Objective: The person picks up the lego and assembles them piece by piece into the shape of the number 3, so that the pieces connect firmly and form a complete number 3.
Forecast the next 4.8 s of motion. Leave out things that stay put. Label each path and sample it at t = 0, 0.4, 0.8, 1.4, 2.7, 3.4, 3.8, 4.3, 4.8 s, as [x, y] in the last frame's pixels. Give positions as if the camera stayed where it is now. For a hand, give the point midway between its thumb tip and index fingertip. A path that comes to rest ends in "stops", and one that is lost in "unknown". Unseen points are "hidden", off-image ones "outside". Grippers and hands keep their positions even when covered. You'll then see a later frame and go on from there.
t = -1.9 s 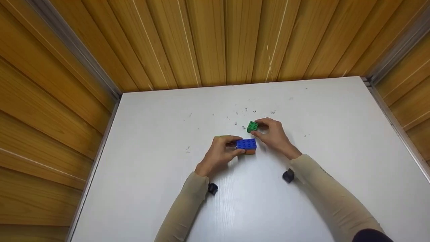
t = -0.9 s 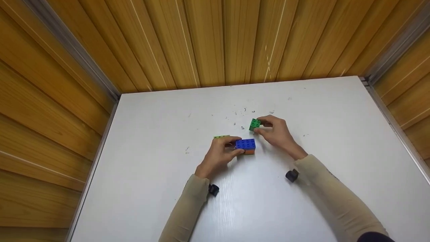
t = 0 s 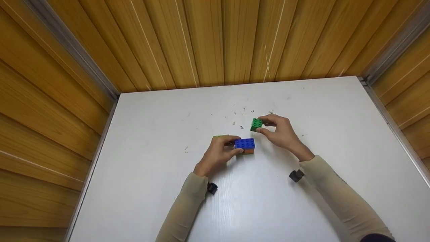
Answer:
dark green square lego brick: [256, 125] [256, 126] [255, 128] [253, 130] [251, 136] [251, 138] stops
right hand: [261, 127] [261, 128] [260, 130] [257, 133] [255, 138] [254, 140] stops

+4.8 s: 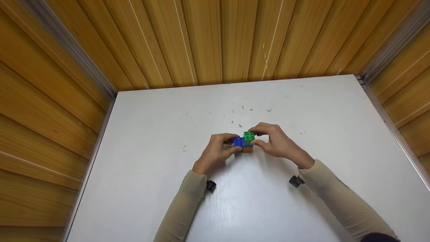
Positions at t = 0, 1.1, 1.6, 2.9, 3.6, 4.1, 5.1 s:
left hand: [244, 145] [244, 145] [243, 145] [230, 143] [227, 140] stops

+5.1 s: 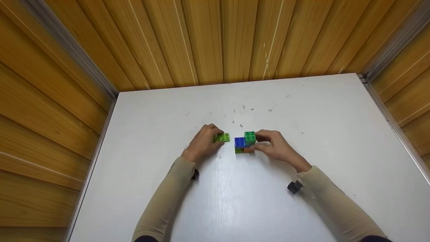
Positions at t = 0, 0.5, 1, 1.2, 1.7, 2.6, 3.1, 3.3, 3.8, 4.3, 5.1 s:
lime green flat lego plate: [221, 138] [221, 137] [221, 135] [222, 135] [224, 134] [226, 132] [228, 130] [230, 130] [234, 129] [239, 131] [245, 133]
left hand: [227, 140] [227, 140] [227, 138] [228, 137] [231, 137] [233, 136] [235, 134] [238, 134] [242, 134] [247, 136] [252, 137]

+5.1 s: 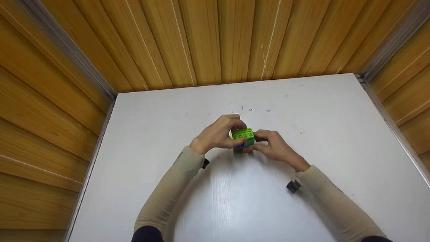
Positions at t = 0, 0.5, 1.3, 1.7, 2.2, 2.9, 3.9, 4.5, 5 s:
left hand: [250, 138] [250, 139] [252, 140] [252, 140] [249, 141] [249, 142] [251, 139] [245, 142] [240, 144]

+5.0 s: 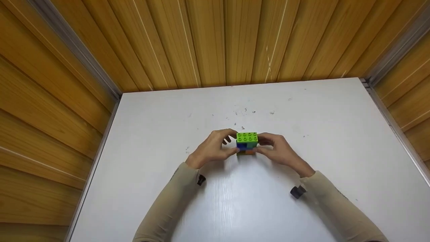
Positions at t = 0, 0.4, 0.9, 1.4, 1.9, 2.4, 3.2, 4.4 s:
dark green square lego brick: [252, 145] [252, 144] [251, 138] [250, 134] [249, 131] [247, 127] [247, 124] [245, 125]
blue, orange and lime lego stack: [246, 151] [247, 151] [247, 149] [246, 148] [245, 146] [245, 143] [245, 138] [245, 139]
lime green flat lego plate: [247, 137] [247, 137] [247, 130] [246, 125] [244, 122] [243, 121] stops
left hand: [243, 146] [243, 147] [243, 143] [242, 141] [241, 139] [240, 137] stops
right hand: [256, 146] [257, 146] [257, 141] [256, 138] [255, 137] [255, 134] stops

